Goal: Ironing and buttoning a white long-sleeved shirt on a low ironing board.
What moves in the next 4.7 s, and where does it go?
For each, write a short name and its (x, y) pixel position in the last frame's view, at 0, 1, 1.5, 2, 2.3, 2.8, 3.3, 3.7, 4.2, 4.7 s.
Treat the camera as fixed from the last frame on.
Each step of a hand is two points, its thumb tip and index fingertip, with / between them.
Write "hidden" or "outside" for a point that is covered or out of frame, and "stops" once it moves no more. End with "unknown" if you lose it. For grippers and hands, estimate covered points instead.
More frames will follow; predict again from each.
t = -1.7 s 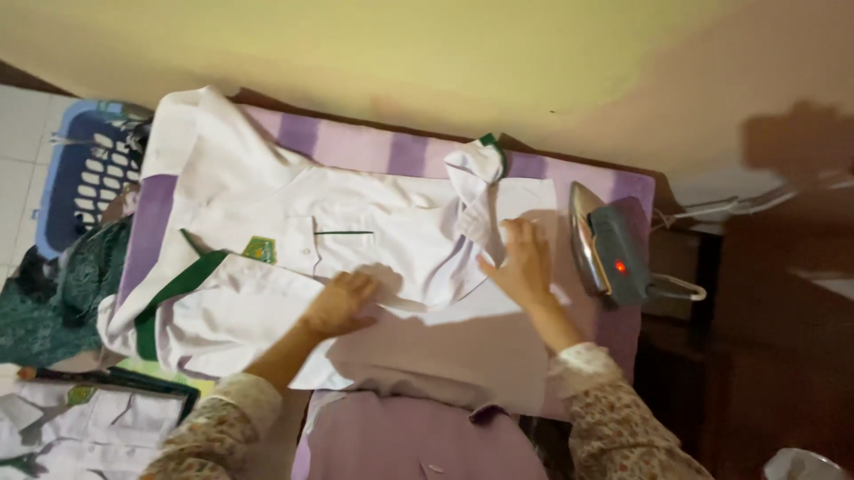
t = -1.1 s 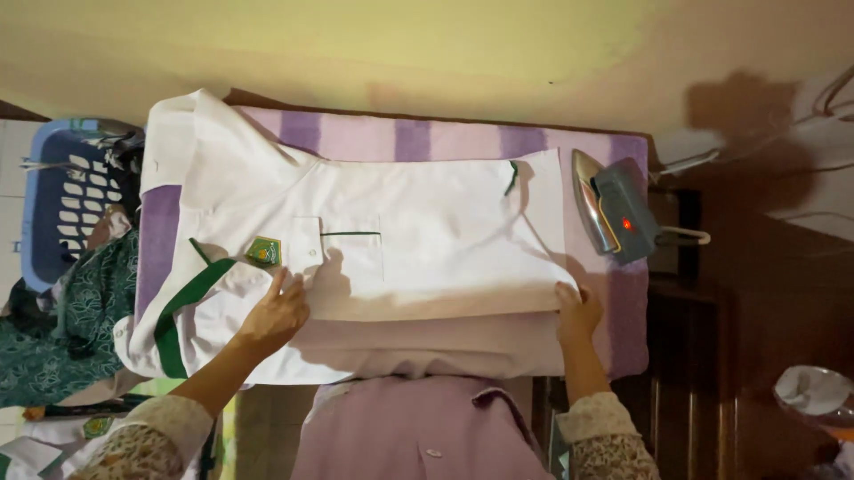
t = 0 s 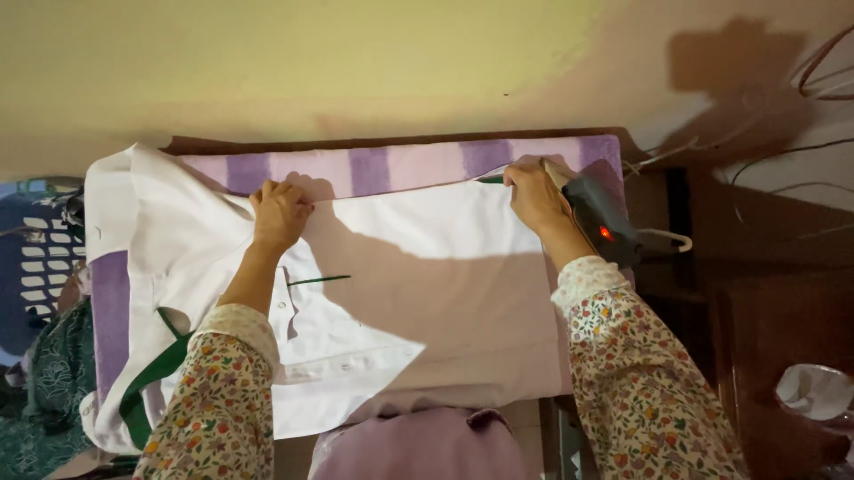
white long-sleeved shirt with green collar: (327, 299) (317, 298) (319, 297) (320, 304) (334, 302) (353, 301) (357, 309) (355, 308) (345, 317) (319, 289)
grey electric iron: (598, 217) (556, 204) (496, 194) (445, 209) (423, 214) (364, 230) (329, 235) (335, 231) (264, 288) (180, 323)
left hand: (310, 208)/(307, 205) (325, 194)/(320, 197) (338, 198)/(331, 199) (335, 203)/(326, 203) (329, 208)/(316, 203) (282, 212)/(284, 201) (173, 291)/(159, 296) (179, 292)/(177, 296) (179, 294)/(181, 293) (188, 368)/(166, 366)
right hand: (515, 184)/(509, 181) (549, 185)/(581, 188) (473, 193)/(504, 179) (427, 214)/(453, 196) (403, 223)/(429, 206) (349, 238)/(368, 214) (322, 247)/(341, 222) (335, 232)/(359, 209) (274, 300)/(292, 269) (190, 321)/(214, 290)

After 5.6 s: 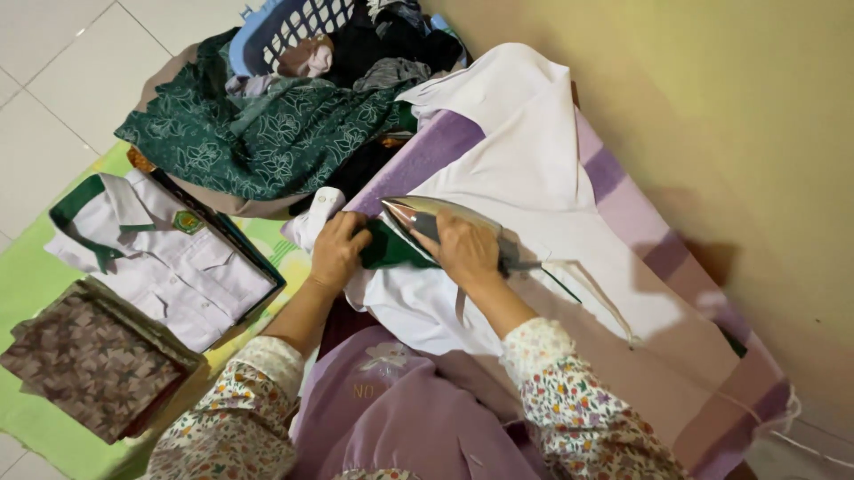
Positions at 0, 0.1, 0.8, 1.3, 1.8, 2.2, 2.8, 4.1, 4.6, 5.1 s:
white long-sleeved shirt with green collar: (540, 287) (543, 277) (548, 297) (545, 293) (541, 295) (551, 294) (557, 308) (542, 308) (543, 296) (537, 309)
grey electric iron: (447, 229) (454, 217) (607, 279) (599, 306) (585, 280) (588, 346) (538, 367) (537, 375) (502, 314) (577, 359)
left hand: (364, 241)/(367, 236) (363, 244)/(365, 242) (446, 250)/(452, 236) (532, 297)/(540, 246) (522, 306)/(534, 246) (466, 297)/(484, 250) (420, 282)/(430, 271) (372, 266)/(370, 266) (375, 269)/(368, 265) (397, 273)/(394, 263)
right hand: (416, 233)/(445, 218) (419, 216)/(453, 197) (594, 267)/(620, 272) (587, 294)/(610, 291) (580, 267)/(606, 269) (569, 345)/(595, 346) (522, 363)/(546, 367) (516, 377)/(541, 367) (478, 310)/(507, 308) (568, 352)/(590, 347)

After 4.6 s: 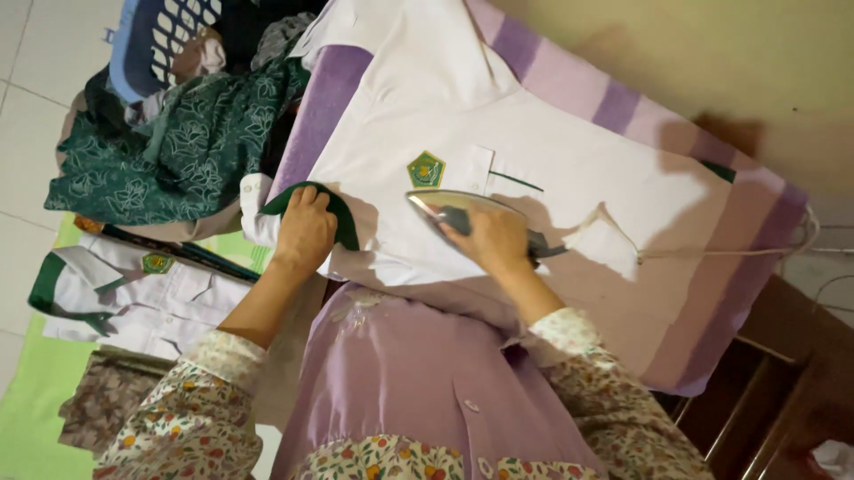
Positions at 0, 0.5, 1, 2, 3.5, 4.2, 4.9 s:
white long-sleeved shirt with green collar: (504, 189) (503, 204) (519, 210) (530, 217) (507, 188) (524, 191) (516, 193)
grey electric iron: (471, 223) (560, 237) (553, 154) (621, 264) (817, 249) (817, 249) (702, 237)
left hand: (331, 226)/(326, 225) (355, 222)/(350, 214) (471, 247)/(455, 188) (536, 239)/(515, 191) (696, 326)/(696, 322) (570, 201)/(558, 153) (491, 176)/(486, 136)
right hand: (442, 226)/(472, 214) (544, 233)/(567, 220) (528, 156)/(554, 137) (603, 258)/(628, 243) (762, 177)/(777, 158) (698, 247)/(733, 224) (710, 222)/(723, 229)

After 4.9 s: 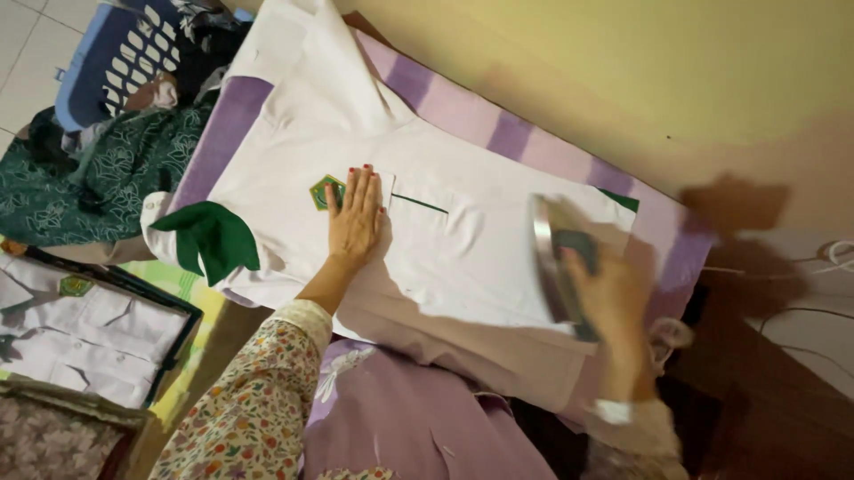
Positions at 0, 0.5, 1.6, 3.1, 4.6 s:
white long-sleeved shirt with green collar: (404, 227) (399, 225) (401, 229) (387, 240) (391, 245)
grey electric iron: (567, 267) (469, 209) (468, 188) (541, 219) (595, 246)
left hand: (380, 211)/(372, 173) (378, 214)/(376, 177) (375, 213)/(365, 177) (447, 281)/(433, 239) (549, 351)/(567, 344)
right hand: (566, 252)/(584, 259) (460, 195)/(487, 196) (446, 194)/(473, 179) (520, 217)/(547, 205) (572, 255)/(585, 235)

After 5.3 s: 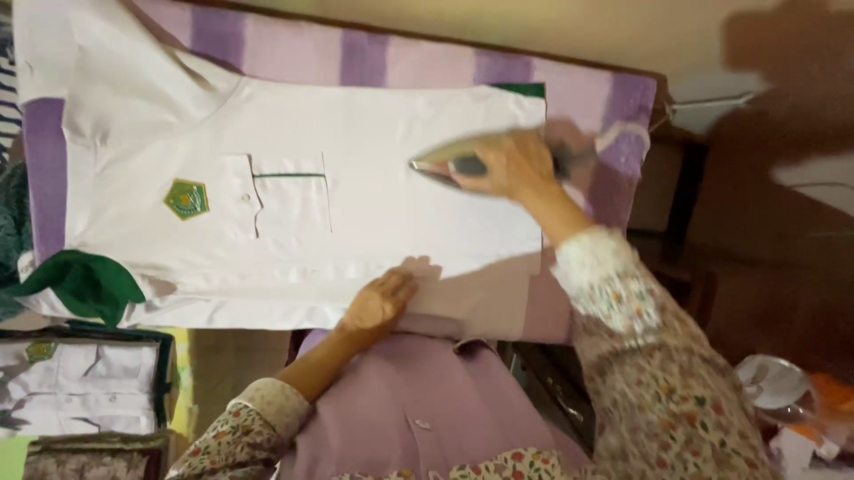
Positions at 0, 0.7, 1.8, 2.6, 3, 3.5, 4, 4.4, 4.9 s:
white long-sleeved shirt with green collar: (287, 207) (286, 207) (288, 215) (295, 235) (302, 238) (317, 223) (315, 212) (320, 215) (298, 211)
grey electric iron: (483, 164) (491, 255) (504, 277) (263, 311) (197, 316) (224, 297) (450, 270) (487, 256) (501, 162)
left hand: (400, 302)/(415, 284) (390, 270)/(370, 234) (363, 284)/(346, 257) (171, 325)/(136, 320) (166, 317)/(143, 308) (177, 303)/(142, 303) (179, 298)/(150, 297) (179, 313)/(152, 313) (199, 326)/(186, 327)
right hand: (456, 178)/(473, 153) (463, 258)/(487, 234) (488, 291)/(509, 271) (273, 314)/(300, 289) (208, 325)/(239, 300) (229, 315)/(254, 289) (434, 264)/(464, 250) (464, 252)/(485, 232) (477, 150)/(512, 146)

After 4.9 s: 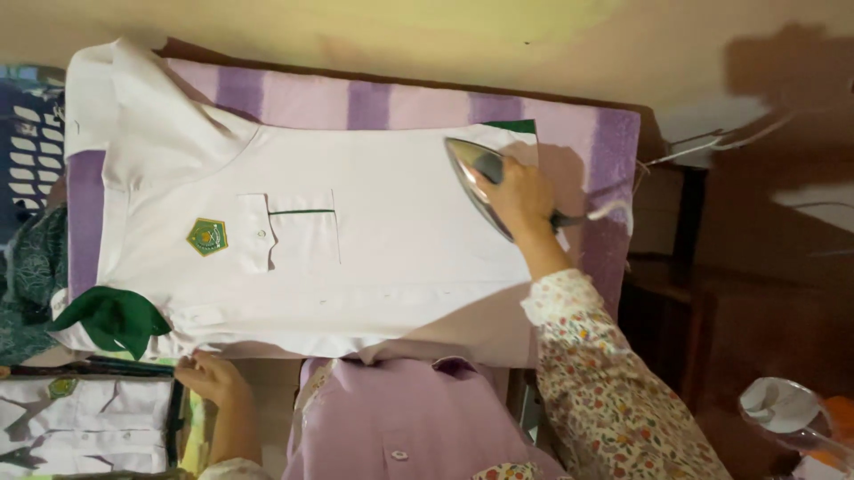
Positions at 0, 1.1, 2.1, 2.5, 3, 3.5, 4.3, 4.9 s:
white long-sleeved shirt with green collar: (300, 237) (308, 228) (339, 240) (185, 268) (140, 252) (119, 247) (136, 227) (137, 227)
grey electric iron: (491, 184) (589, 157) (412, 164) stops
left hand: (198, 351)/(185, 352) (251, 336)/(269, 317) (212, 360)/(237, 335) (155, 378)/(147, 361) (88, 391)/(88, 383) outside (36, 269)/(37, 266) (44, 269)/(39, 266)
right hand: (470, 174)/(503, 170) (569, 147)/(605, 149) (312, 310)/(301, 298) (17, 394)/outside (32, 298)/(37, 290) (31, 271)/(33, 263) (21, 263)/(26, 260) (33, 278)/(29, 275)

